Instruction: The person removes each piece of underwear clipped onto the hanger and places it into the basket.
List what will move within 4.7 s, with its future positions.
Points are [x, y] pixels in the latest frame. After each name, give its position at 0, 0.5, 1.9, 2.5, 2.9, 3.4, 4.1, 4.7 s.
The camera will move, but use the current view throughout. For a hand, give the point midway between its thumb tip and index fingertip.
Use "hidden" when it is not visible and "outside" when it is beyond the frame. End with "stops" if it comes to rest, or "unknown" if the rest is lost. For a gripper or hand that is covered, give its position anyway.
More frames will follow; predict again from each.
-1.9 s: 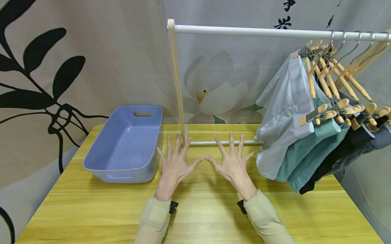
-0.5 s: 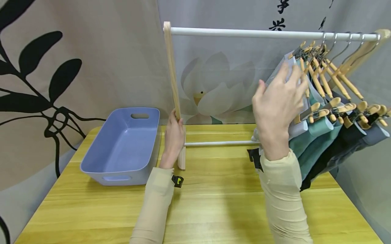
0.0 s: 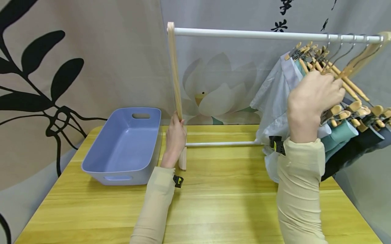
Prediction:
light gray-blue underwear: [276, 105] [278, 111] [250, 126] [234, 148] [225, 154] [222, 159] [217, 159] [216, 160]
wooden clip hanger: [310, 72] [310, 67] [265, 86] [242, 112] [234, 121] [231, 127] [226, 128] [224, 129]
left hand: [177, 115] [177, 115] [175, 111] [171, 103] [176, 103] [174, 110] [169, 114] [166, 115]
right hand: [312, 84] [312, 85] [272, 90] [252, 114] [245, 123] [238, 129] [231, 131] [229, 132]

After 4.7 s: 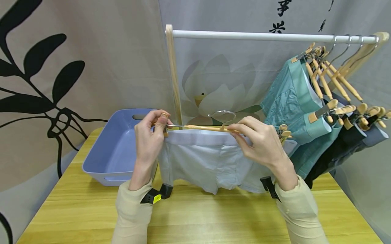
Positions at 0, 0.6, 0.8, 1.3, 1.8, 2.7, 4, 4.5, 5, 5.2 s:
light gray-blue underwear: [215, 159] [214, 159] [214, 159] [214, 159] [238, 178] [239, 182] [242, 176] stops
wooden clip hanger: [222, 129] [221, 129] [221, 129] [220, 129] [218, 130] [213, 132] [203, 136] [196, 136] stops
left hand: [165, 115] [164, 115] [163, 116] [162, 116] [162, 117] [179, 121] [184, 136] [180, 135] stops
right hand: [226, 131] [224, 131] [224, 132] [223, 131] [222, 132] [217, 134] [234, 127] [241, 135] [244, 133] [244, 133]

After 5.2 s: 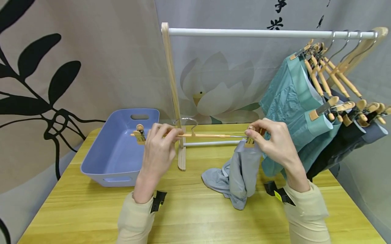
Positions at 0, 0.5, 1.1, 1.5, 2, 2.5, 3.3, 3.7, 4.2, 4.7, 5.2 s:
light gray-blue underwear: [241, 175] [241, 176] [234, 186] [234, 186] [234, 186] [234, 186] [241, 184] [239, 181] [202, 150] [145, 127] [141, 137]
wooden clip hanger: [194, 135] [193, 135] [193, 134] [202, 137] [205, 137] [208, 134] [213, 134] [216, 132] [221, 130] stops
left hand: [176, 135] [176, 134] [177, 135] [184, 136] [188, 136] [215, 153] [240, 191] [231, 183] [193, 154] [140, 129] [131, 132]
right hand: [243, 132] [243, 132] [241, 128] [212, 135] [212, 139] [216, 136] [220, 136] [223, 135] [228, 134] stops

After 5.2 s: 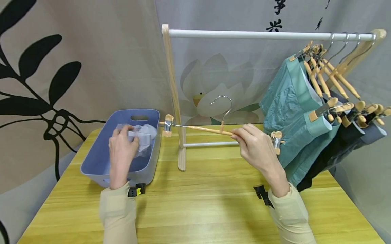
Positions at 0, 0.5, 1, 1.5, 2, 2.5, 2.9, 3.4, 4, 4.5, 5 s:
light gray-blue underwear: [142, 138] [132, 156] stops
wooden clip hanger: [221, 131] [221, 132] [222, 132] [223, 131] [223, 126] [236, 113] [241, 98] [232, 79] [203, 69] [190, 69] [187, 73]
left hand: [131, 133] [139, 132] [160, 130] [174, 125] [175, 120] stops
right hand: [228, 135] [229, 135] [229, 135] [230, 135] [230, 130] [242, 118] [247, 106] [239, 87] [211, 77] [199, 78] [197, 81]

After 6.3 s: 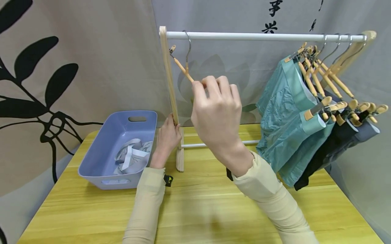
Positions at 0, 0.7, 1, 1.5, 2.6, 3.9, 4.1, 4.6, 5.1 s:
teal underwear: [285, 115] [285, 115] [285, 115] [274, 114] [278, 113] [274, 110] [274, 110] [271, 112] [269, 118]
wooden clip hanger: [307, 79] [307, 79] [306, 72] [305, 67] [308, 72] [306, 74] [305, 74] [304, 74] [301, 82]
right hand: [195, 84] [264, 57] [292, 60] [311, 76] [314, 87] [311, 90] [312, 89] [311, 92] [306, 100]

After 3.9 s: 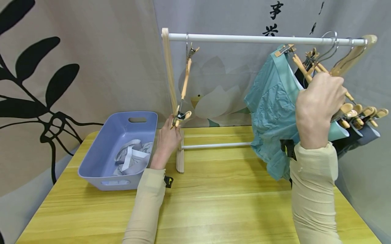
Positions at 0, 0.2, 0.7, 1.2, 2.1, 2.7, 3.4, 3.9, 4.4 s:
teal underwear: [276, 112] [276, 112] [273, 114] [271, 119] [264, 127] [254, 133] [246, 139] [239, 144] [232, 150]
wooden clip hanger: [307, 77] [307, 77] [305, 77] [303, 85] [286, 97] [270, 102] [258, 109] [249, 115] [243, 122]
left hand: [173, 121] [174, 121] [175, 126] [174, 124] [174, 121] [174, 121] [172, 120] [176, 113] [172, 109]
right hand: [312, 92] [313, 92] [312, 95] [307, 103] [289, 109] [275, 108] [263, 115] [255, 120] [250, 125]

